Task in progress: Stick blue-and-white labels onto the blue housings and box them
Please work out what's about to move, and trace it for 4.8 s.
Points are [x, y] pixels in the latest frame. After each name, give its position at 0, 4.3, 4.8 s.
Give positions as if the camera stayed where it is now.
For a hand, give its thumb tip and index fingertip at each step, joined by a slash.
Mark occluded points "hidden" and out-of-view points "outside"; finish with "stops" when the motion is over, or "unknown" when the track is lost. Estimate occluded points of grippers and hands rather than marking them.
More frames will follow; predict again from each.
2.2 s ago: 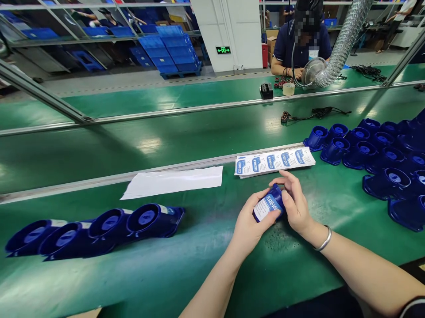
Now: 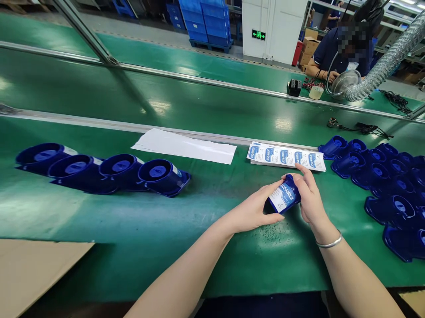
blue plastic housing with label: [283, 197] [195, 195] [195, 195]

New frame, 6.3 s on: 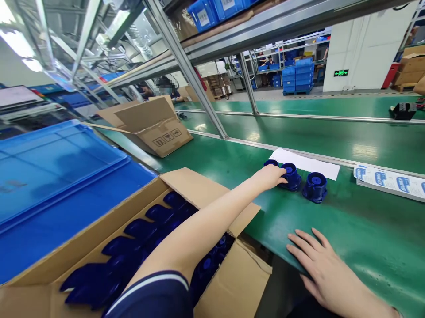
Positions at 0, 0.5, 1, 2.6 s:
blue plastic housing with label: [271, 167] [151, 185] [123, 247] hidden
blue plastic housing with label: [290, 177] [168, 189] [163, 219] hidden
left hand: [286, 181]/[282, 179] [162, 194]/[155, 197] [162, 223]/[156, 224] [311, 192]/[327, 183]

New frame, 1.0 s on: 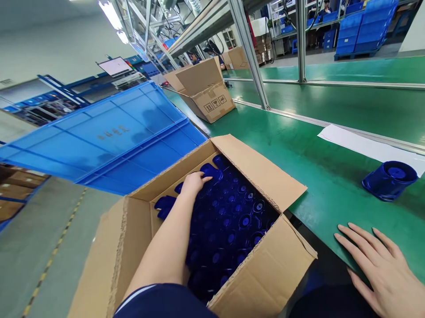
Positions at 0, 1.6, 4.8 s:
left hand: [211, 177]/[206, 176] [372, 183]/[402, 177] unknown

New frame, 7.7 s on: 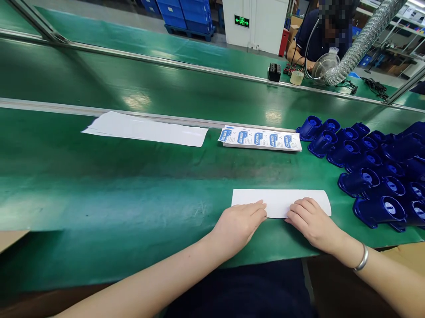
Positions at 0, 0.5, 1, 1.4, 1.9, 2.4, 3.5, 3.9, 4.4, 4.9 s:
strip of blue-and-white labels: [281, 202] [285, 200] [283, 200] [286, 198] [286, 198] [285, 198] [271, 193] [264, 189] stops
left hand: [264, 216]/[266, 216] [271, 213]/[269, 215] [268, 212]/[268, 215] [270, 204]/[267, 211] [270, 204]/[265, 211] [253, 205]/[252, 211] [248, 198]/[239, 204] [243, 195]/[232, 202] stops
right hand: [289, 221]/[286, 219] [291, 213]/[291, 216] [289, 214]/[288, 217] [291, 202]/[293, 209] [286, 206]/[289, 211] [287, 205]/[291, 209] [291, 202]/[295, 208] [297, 201]/[300, 205] [300, 200]/[303, 203] [299, 198]/[304, 200]

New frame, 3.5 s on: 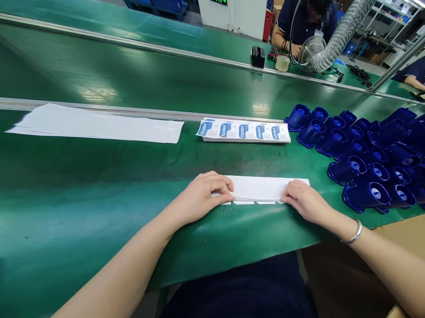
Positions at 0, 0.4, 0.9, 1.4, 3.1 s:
strip of blue-and-white labels: [260, 189] [252, 186] [250, 186] [250, 186] [252, 180]
left hand: [235, 197]/[225, 204] [230, 194]/[218, 203] stops
right hand: [282, 197]/[286, 202] [288, 195]/[291, 199] [291, 194]/[294, 196] [290, 191]/[295, 193] [290, 177]/[301, 181]

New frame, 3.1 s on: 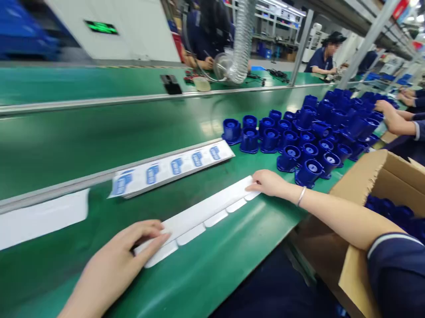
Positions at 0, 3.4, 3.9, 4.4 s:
strip of blue-and-white labels: [205, 215] hidden hidden [219, 216]
open cardboard box of blue housings: [385, 212] [422, 247] [421, 240] hidden
right hand: [245, 190]/[256, 189] [370, 260]/[386, 259] [375, 258]/[395, 262] unknown

